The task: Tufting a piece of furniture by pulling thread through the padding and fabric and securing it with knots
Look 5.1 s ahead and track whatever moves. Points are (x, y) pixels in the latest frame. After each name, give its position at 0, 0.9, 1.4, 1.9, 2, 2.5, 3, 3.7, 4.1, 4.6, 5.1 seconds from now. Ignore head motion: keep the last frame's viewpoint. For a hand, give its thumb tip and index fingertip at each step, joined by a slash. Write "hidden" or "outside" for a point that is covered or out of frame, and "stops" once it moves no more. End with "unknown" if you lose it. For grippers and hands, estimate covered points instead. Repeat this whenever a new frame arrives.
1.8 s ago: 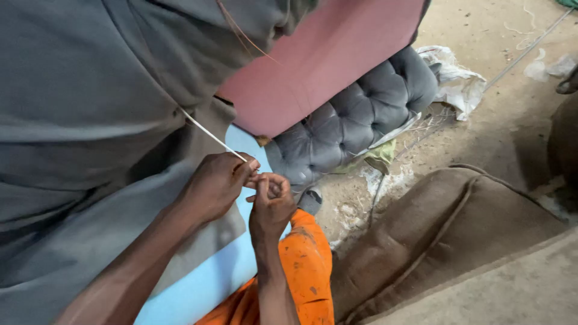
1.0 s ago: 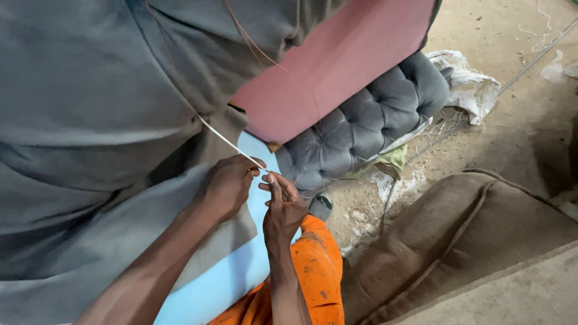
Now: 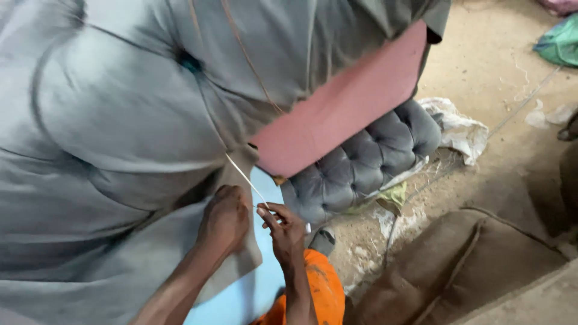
long white tufting needle: (247, 180) (254, 184) (248, 186) (259, 188) (259, 185) (254, 183) (258, 191) (255, 194) (252, 191) (252, 184) (250, 168)
orange tufting thread: hidden (265, 221) (214, 268) (274, 224) (227, 256) (246, 252) (269, 247) (262, 252) (262, 234) hidden hidden
left hand: (242, 201)/(238, 205) (265, 230)/(261, 206) (177, 298)/(177, 300) outside outside/(65, 310) (244, 195)/(243, 175) (253, 169)/(264, 187) (243, 166)/(254, 186) (237, 166)/(248, 187) (229, 156)/(244, 163) (254, 175)/(255, 170)
right hand: (259, 209)/(261, 205) (277, 218)/(272, 215) (266, 228)/(264, 226) (284, 221)/(280, 214) (289, 222)/(286, 209) (297, 210)/(292, 195) (267, 219)/(258, 223) (259, 222)/(260, 233) (259, 219)/(255, 217) (263, 203)/(261, 200) (252, 185)/(250, 182)

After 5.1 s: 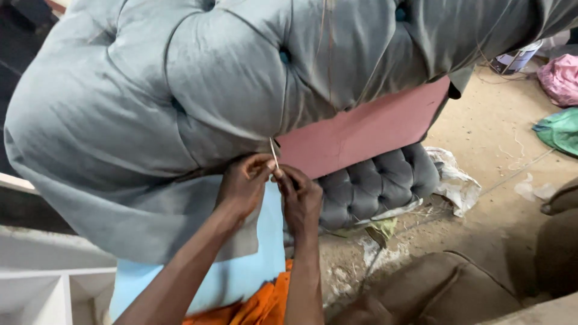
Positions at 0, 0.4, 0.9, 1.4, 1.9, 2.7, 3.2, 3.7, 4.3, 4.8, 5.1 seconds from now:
long white tufting needle: (275, 155) (293, 164) (332, 170) (324, 165) (309, 160) (267, 169) hidden hidden hidden hidden hidden
orange tufting thread: hidden hidden hidden (324, 188) (311, 180) hidden hidden (302, 135) (334, 141) (295, 162) (298, 147)
left hand: (277, 162)/(278, 158) (275, 180)/(274, 177) (339, 171)/(343, 185) (339, 194)/(333, 203) (304, 187)/(306, 193) (265, 184)/(272, 201) (222, 187)/(222, 185) (246, 102)/(192, 34) (245, 94)/(190, 31) (247, 94)/(192, 30) (249, 97)/(191, 33)
right hand: (278, 168)/(276, 166) (324, 189)/(315, 182) (317, 208)/(314, 197) (308, 202)/(304, 189) (312, 192)/(306, 185) (314, 167)/(314, 164) (304, 159)/(300, 156) (312, 138)/(308, 142) (409, 149)/(437, 139) (313, 178)/(313, 170) (320, 162)/(320, 159)

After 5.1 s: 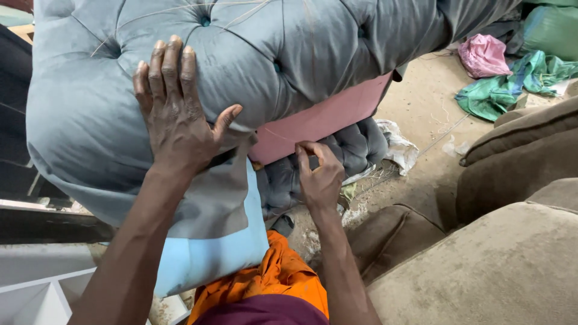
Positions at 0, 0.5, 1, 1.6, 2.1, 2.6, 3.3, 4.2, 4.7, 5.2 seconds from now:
left hand: (244, 102)/(190, 50) (243, 103)/(189, 49) (242, 101)/(189, 49) (243, 99)/(188, 45) (244, 101)/(192, 49) (291, 81)/(289, 85) (299, 77)/(294, 80) (302, 84)/(287, 87) (285, 87)/(275, 99) (271, 96)/(261, 88)
right hand: (300, 148)/(299, 145) (306, 146)/(302, 146) (309, 153)/(304, 154) (312, 144)/(319, 127) (324, 122)/(326, 114) (298, 98)/(307, 88) (306, 95)/(308, 93) (306, 98)/(306, 95) (296, 101)/(299, 105) (302, 109)/(302, 100)

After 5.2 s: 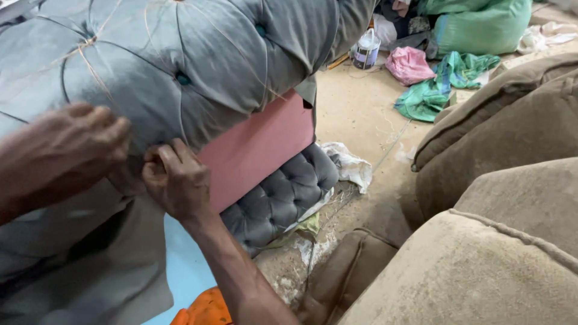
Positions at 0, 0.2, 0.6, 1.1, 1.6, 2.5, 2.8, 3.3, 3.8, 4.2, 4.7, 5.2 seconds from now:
left hand: (120, 155)/(109, 149) (112, 158)/(98, 163) (109, 152)/(108, 150) (108, 150)/(99, 150) (71, 154)/(78, 160) (87, 161)/(100, 162) (78, 157)/(82, 154) (74, 148)/(67, 127) (78, 170)/(62, 142) (105, 177)/(76, 137) (101, 181)/(76, 130) (119, 181)/(87, 132)
right hand: (158, 162)/(150, 154) (157, 167)/(157, 160) (189, 181)/(183, 158) (156, 184)/(165, 154) (173, 183)/(183, 154) (176, 185)/(188, 155) (167, 189)/(184, 156) (170, 199)/(173, 156) (175, 196)/(185, 151) (176, 192)/(178, 155) (171, 189)/(183, 152) (170, 181)/(173, 154)

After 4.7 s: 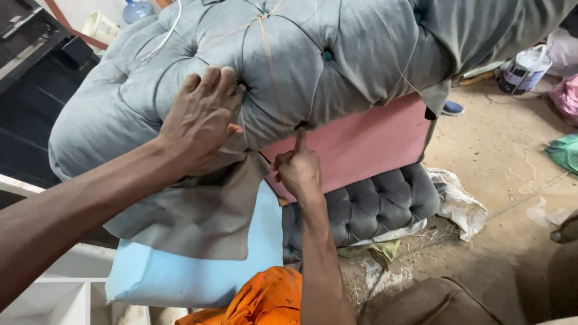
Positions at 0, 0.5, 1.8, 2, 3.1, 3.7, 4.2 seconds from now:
long white tufting needle: (168, 33) (168, 33) (168, 33) (158, 12) (222, 186) (318, 157) (301, 150)
left hand: (241, 133)/(239, 88) (250, 139)/(242, 93) (245, 289)/(236, 283) (230, 296)/(238, 275) (235, 254)/(237, 263) (283, 70)/(265, 12) (291, 99)/(277, 21)
right hand: (284, 158)/(302, 130) (284, 151)/(293, 130) (137, 57)/(148, 69) (149, 52)/(176, 51) (198, 156)/(201, 141) (319, 164)/(321, 156) (309, 168)/(307, 161)

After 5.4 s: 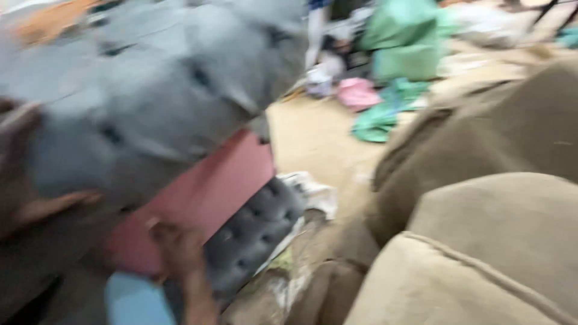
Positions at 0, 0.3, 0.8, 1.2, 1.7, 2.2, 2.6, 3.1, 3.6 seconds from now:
long white tufting needle: (157, 219) (158, 217) (147, 236) (136, 230) (146, 226) (168, 309) (147, 224) (153, 237) (159, 251)
left hand: (156, 232)/(151, 231) (117, 222)/(111, 177) (114, 210)/(52, 122) (113, 210)/(50, 120) (113, 201)/(52, 113) (124, 199)/(64, 108) (121, 202)/(51, 104) (122, 200)/(52, 106) (138, 203)/(75, 113)
right hand: (213, 211)/(206, 205) (165, 225)/(161, 222) (154, 239)/(154, 233) (137, 228)/(144, 248) (154, 223)/(155, 228) (161, 215)/(153, 223) (161, 222)/(156, 236) (151, 207)/(144, 217) (204, 138)/(212, 127)

